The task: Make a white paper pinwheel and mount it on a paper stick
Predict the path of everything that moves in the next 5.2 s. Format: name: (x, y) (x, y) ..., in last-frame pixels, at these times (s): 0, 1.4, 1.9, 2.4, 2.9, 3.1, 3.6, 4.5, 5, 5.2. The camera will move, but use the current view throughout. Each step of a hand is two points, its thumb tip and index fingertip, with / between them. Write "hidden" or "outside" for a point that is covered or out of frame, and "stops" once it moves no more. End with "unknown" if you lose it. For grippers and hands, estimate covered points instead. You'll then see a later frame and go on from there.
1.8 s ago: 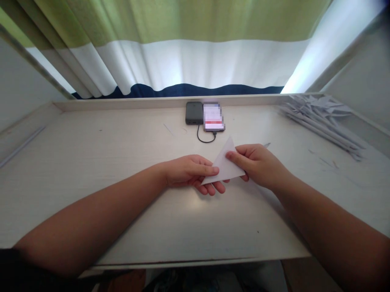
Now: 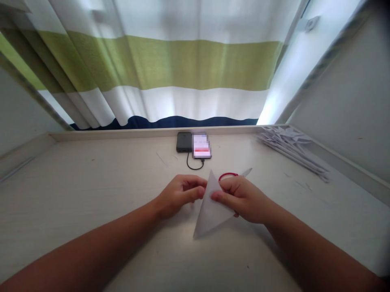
folded white paper triangle: (212, 209) (208, 222) (204, 203) (207, 194) (211, 182) (213, 183) (214, 179) (216, 176) (214, 178) (204, 199)
left hand: (209, 195)/(213, 193) (204, 181)/(202, 187) (199, 174)/(197, 186) (205, 184)/(198, 196) (211, 201)/(201, 209) (212, 210)/(203, 211) (212, 215)/(205, 210) (210, 206)/(204, 211) (204, 208)/(203, 209) (196, 177)/(203, 180)
right hand: (210, 198)/(220, 207) (205, 206)/(223, 213) (208, 192)/(222, 207) (212, 184)/(223, 199) (217, 177)/(228, 193) (219, 175)/(230, 192) (222, 172)/(231, 189) (223, 170)/(233, 188) (222, 172)/(231, 188) (210, 188)/(221, 203)

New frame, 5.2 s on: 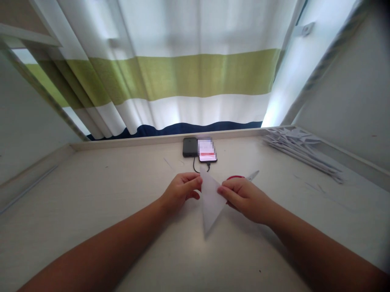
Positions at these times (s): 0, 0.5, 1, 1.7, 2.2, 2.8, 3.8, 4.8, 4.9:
folded white paper triangle: (211, 200) (208, 203) (210, 202) (215, 186) (222, 178) (210, 190) (210, 188) (207, 192) (207, 191)
left hand: (203, 179)/(210, 182) (202, 174)/(201, 181) (212, 192)/(209, 197) (216, 209)/(206, 211) (212, 218)/(205, 220) (207, 187)/(199, 191) (206, 182)/(205, 181) (205, 182)/(207, 179) (206, 182)/(207, 178)
right hand: (217, 189)/(229, 204) (214, 195)/(228, 209) (216, 193)/(228, 206) (222, 181)/(234, 197) (229, 171)/(237, 187) (219, 184)/(218, 190) (224, 182)/(214, 175) (228, 191)/(213, 188) (227, 192)/(212, 184)

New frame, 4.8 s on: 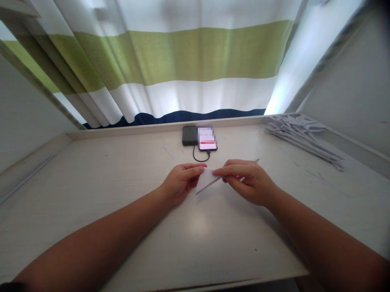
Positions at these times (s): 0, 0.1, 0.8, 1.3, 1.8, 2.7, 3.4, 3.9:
folded white paper triangle: (207, 178) (206, 178) (213, 177) (214, 177) (217, 175) (218, 180) (220, 177) (220, 182)
left hand: (205, 169)/(207, 166) (205, 169)/(207, 165) (209, 174)/(213, 173) (211, 176)/(214, 178) (213, 181)/(214, 182) (214, 187)/(218, 178) (214, 182)/(214, 179) (216, 184)/(215, 182)
right hand: (227, 177)/(212, 175) (226, 179)/(212, 171) (218, 171)/(218, 177) (220, 172)/(221, 178) (221, 175)/(223, 178) (219, 174)/(221, 180) (221, 168)/(222, 174) (218, 172)/(220, 179)

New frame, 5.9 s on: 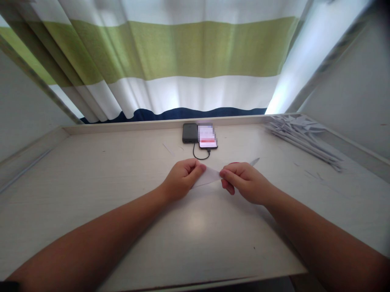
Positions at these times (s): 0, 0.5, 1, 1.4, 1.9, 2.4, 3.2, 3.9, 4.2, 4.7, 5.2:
folded white paper triangle: (207, 176) (210, 173) (216, 174) (219, 183) (221, 181) (212, 186) (213, 184) (217, 185) (214, 181) (215, 181) (225, 188)
left hand: (207, 167)/(199, 178) (212, 178)/(210, 185) (209, 177)/(209, 183) (212, 184)/(212, 190) (209, 173)/(205, 174) (211, 175)/(212, 174) (207, 168)/(210, 171) (214, 176)/(213, 178) (207, 168)/(205, 172) (206, 167)/(204, 171) (216, 182)/(215, 181)
right hand: (220, 172)/(225, 188) (219, 172)/(223, 186) (222, 174)/(224, 180) (219, 177)/(226, 184) (221, 174)/(229, 183) (216, 183)/(226, 190) (216, 179)/(220, 181) (216, 181)/(222, 182) (219, 178)/(224, 180) (219, 181)/(223, 173) (218, 182)/(222, 183)

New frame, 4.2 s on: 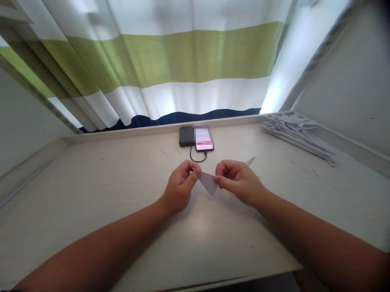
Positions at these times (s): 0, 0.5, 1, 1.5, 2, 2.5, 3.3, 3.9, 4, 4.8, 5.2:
folded white paper triangle: (210, 182) (210, 183) (220, 189) (215, 186) (211, 173) (210, 179) (204, 187) (192, 168) (198, 176) (205, 194) (205, 194)
left hand: (201, 170)/(200, 175) (200, 169)/(199, 174) (211, 184)/(210, 182) (207, 179)/(204, 181) (197, 168)/(194, 170) (202, 175)/(202, 168) (203, 174)/(201, 178) (189, 159)/(188, 165) (192, 161)/(191, 168) (209, 181)/(209, 178) (208, 181)/(208, 183)
right hand: (213, 180)/(219, 181) (213, 183)/(217, 175) (213, 184)/(217, 184) (215, 184)/(221, 185) (218, 174)/(225, 173) (215, 175)/(217, 176) (214, 185)/(218, 186) (221, 173)/(228, 175) (217, 178)/(222, 172) (216, 182)/(209, 176) (216, 182)/(211, 181)

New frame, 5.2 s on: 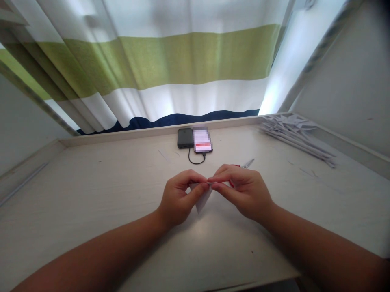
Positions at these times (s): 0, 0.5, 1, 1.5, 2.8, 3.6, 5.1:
folded white paper triangle: (203, 199) (200, 197) (199, 200) hidden (207, 185) (206, 168) (210, 181)
left hand: (206, 185)/(206, 187) (204, 185)/(205, 188) (206, 187)/(207, 186) (206, 190)/(205, 193) (207, 196)/(205, 192) (196, 173)/(195, 177) (199, 170)/(200, 168)
right hand: (214, 187)/(209, 185) (216, 188)/(210, 186) (214, 185)/(211, 185) (214, 188)/(214, 191) (219, 179)/(221, 184) (219, 168)/(221, 176) (214, 177)/(221, 189)

